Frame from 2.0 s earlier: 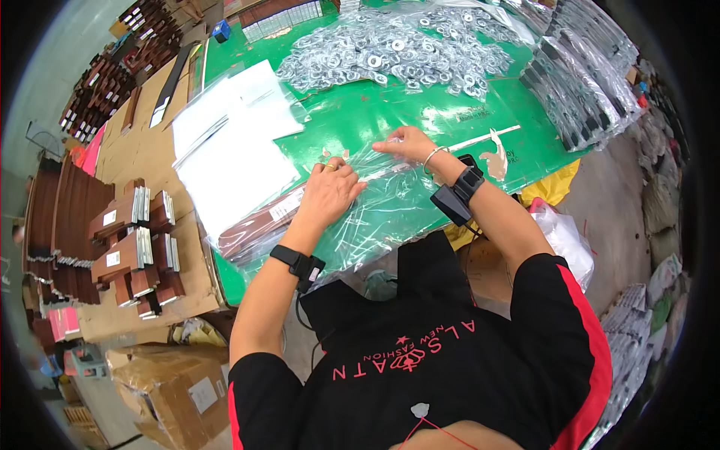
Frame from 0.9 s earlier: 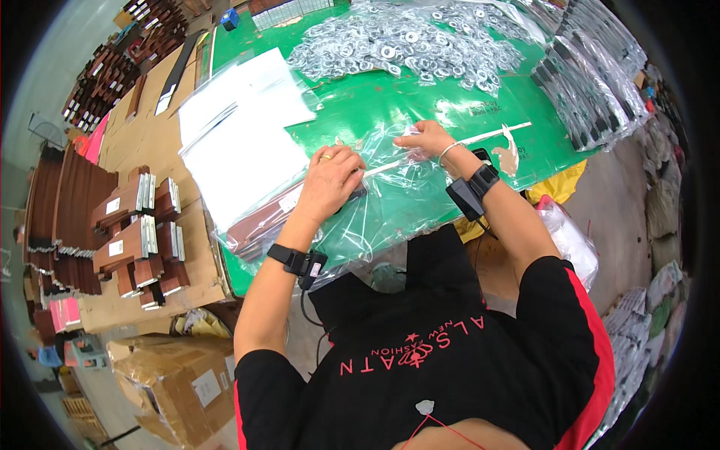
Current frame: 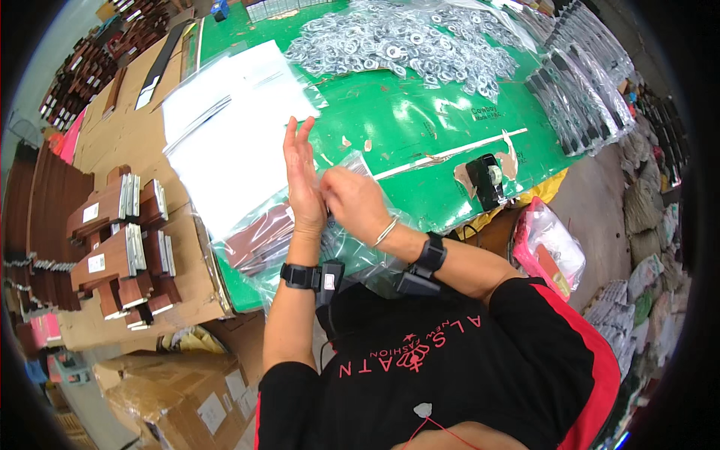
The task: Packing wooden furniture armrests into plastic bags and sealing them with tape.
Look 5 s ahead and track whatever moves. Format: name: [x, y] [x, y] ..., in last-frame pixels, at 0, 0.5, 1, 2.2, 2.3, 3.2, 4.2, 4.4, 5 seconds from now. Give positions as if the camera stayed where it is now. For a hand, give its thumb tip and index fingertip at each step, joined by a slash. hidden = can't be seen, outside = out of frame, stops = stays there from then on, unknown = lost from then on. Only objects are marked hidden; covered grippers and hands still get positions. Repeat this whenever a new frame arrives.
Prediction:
left hand: [297, 151]/[298, 119] [329, 192]/[336, 177] [337, 204]/[331, 170] [330, 221]/[330, 202] [329, 220]/[329, 202] [217, 257]/[221, 252] [322, 178]/[318, 182] [319, 178]/[316, 183] [323, 182]/[319, 187]
right hand: [325, 192]/[328, 187] [325, 220]/[322, 202] [409, 246]/[412, 218] [355, 189]/[349, 182] [352, 187]/[345, 179] [350, 181]/[338, 167] [350, 176]/[349, 169] [341, 167]/[343, 168] [376, 156]/[378, 147]

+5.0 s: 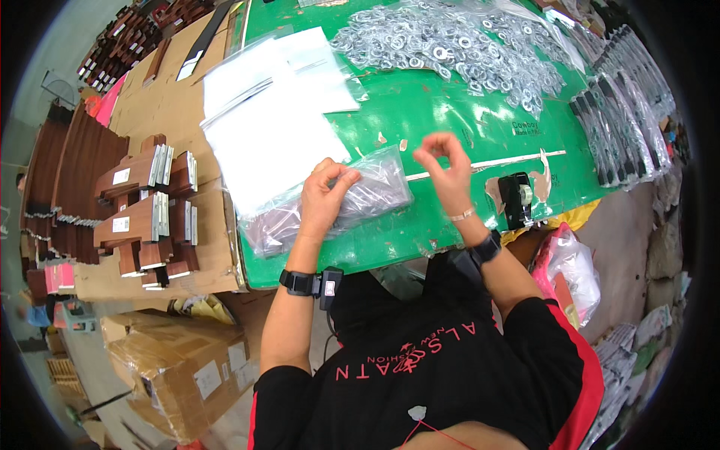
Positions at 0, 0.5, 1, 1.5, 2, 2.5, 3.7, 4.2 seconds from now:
wooden armrests in clear plastic bag: [331, 202] [325, 207] [327, 206] [325, 207] [323, 202] [316, 209] [345, 207] [345, 211]
left hand: [355, 175]/[350, 179] [353, 177]/[354, 180] [360, 180]/[354, 180] [362, 156]/[355, 156] [360, 157]/[352, 169] [359, 162]/[350, 171] [390, 181]/[379, 175] [392, 178]/[388, 175]
right hand: [410, 156]/[414, 148] [364, 199]/[368, 189] [381, 192]/[375, 142] [382, 210]/[367, 161] [376, 213]/[367, 143] [377, 218]/[372, 154] [389, 188]/[392, 164] [392, 185]/[395, 165]

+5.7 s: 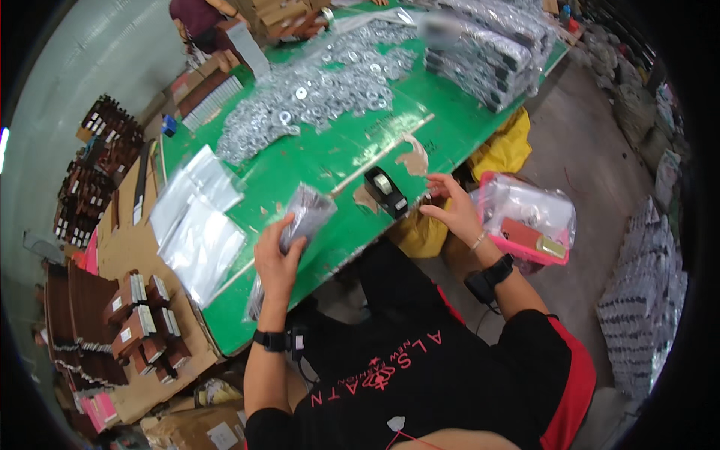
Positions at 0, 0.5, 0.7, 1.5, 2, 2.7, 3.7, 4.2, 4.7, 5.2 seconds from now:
wooden armrests in clear plastic bag: [289, 245] [334, 221] [339, 218] [344, 227] [329, 235] [302, 284] [294, 270] [290, 266] [288, 278] [283, 269]
left hand: [305, 240]/[293, 217] [350, 222]/[339, 197] [360, 217]/[351, 191] [362, 229]/[360, 201] [348, 236]/[350, 210] [329, 269]/[333, 251] [314, 258]/[311, 234] [317, 255]/[301, 236] [320, 249]/[299, 230] [296, 320]/[227, 309]
right hand: [422, 211]/[430, 179] [387, 211]/[399, 185] [387, 203]/[400, 186] [416, 219]/[415, 216] [410, 224]/[415, 226] [324, 242]/[327, 235] [326, 233]/[334, 215] [322, 236]/[330, 219] [330, 259]/[290, 221] [316, 246]/[283, 222]

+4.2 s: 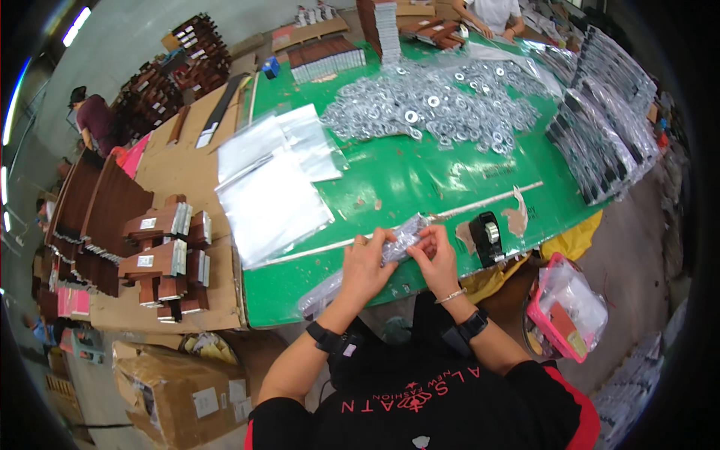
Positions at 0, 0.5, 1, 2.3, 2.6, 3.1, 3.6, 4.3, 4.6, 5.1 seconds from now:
wooden armrests in clear plastic bag: [363, 263] [354, 273] [353, 263] [386, 221] [386, 223] [392, 220] stops
left hand: [395, 263]/[389, 239] [398, 259]/[387, 231] [345, 318]/[280, 282] [358, 278]/[355, 271] [360, 278]/[330, 254] [370, 277]/[347, 255] [370, 275]/[347, 253] [369, 278]/[345, 256] [372, 284]/[350, 262] [381, 275]/[344, 250]
right hand: [409, 247]/[422, 234] [403, 272]/[386, 221] [395, 253]/[377, 217] [389, 252]/[371, 218] [373, 269]/[370, 232] [481, 253]/[501, 234] [499, 249]/[506, 239] [491, 262]/[491, 265] [458, 285]/[460, 286] [376, 268]/[381, 264]

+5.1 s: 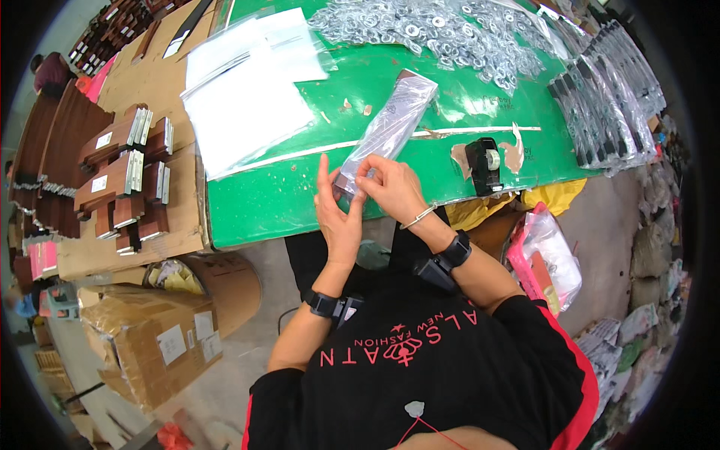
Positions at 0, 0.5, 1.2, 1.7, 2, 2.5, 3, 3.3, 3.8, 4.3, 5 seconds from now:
wooden armrests in clear plastic bag: [386, 133] [388, 131] [394, 130] [381, 131] [362, 130] [515, 115] [617, 95] [614, 93] [613, 89] hidden hidden
left hand: [366, 190]/[325, 157] [365, 192]/[359, 174] [358, 197]/[354, 178] [354, 189]/[330, 167] [295, 171]/[299, 161] [407, 57]/[445, 91] [390, 118]/[385, 115] [350, 135]/[349, 131] [344, 155]/[343, 147] [159, 243]/[150, 231] [152, 360]/[150, 344]
right hand: [360, 182]/[365, 177] [370, 186]/[375, 174] [371, 195]/[384, 188] [358, 196]/[364, 183] [381, 183]/[373, 137] [539, 147]/[556, 107] [619, 122]/[624, 108] [618, 118]/[620, 107] [609, 117]/[622, 103] [429, 245]/[405, 231] [275, 258]/[263, 256]

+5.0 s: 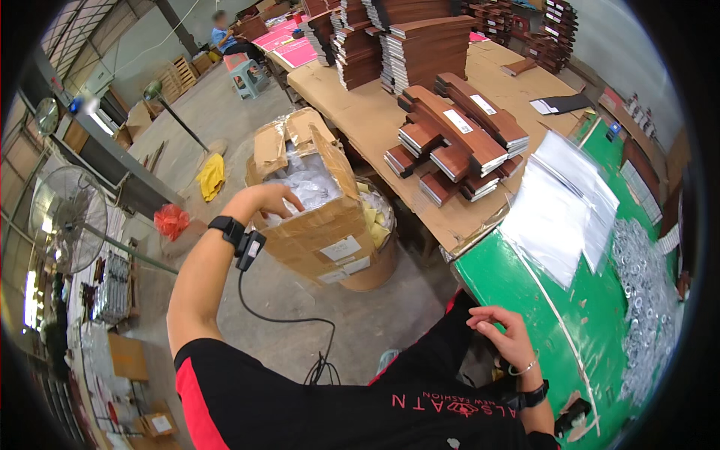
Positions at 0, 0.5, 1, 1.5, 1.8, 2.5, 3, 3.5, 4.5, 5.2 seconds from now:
translucent plastic bag with printed warning: [304, 182] [282, 176] [455, 231] [511, 305] [538, 297] [539, 304] [530, 318] [543, 312] [534, 321] [538, 322]
bundle of brown wooden armrests with white label: [481, 110] [481, 110] [481, 110] [481, 110] [481, 110] [481, 110] [481, 110] [543, 157] [541, 303] [541, 306]
left hand: [288, 218]/[300, 209] [245, 152]/[256, 149] [435, 314]/[448, 312] [502, 276]/[504, 273] [523, 258]/[521, 240] [524, 333]/[544, 296] [530, 342]/[546, 303] [530, 337]/[546, 298] [497, 355]/[515, 349] [503, 353]/[511, 350]
right hand: [479, 323]/[473, 311] [456, 322]/[449, 311] [477, 266]/[451, 245] [551, 301]/[538, 291] [573, 303]/[562, 295] [562, 336]/[572, 319] [519, 124]/[528, 138] [593, 206]/[584, 208] [536, 337]/[564, 305] [539, 336]/[560, 309]

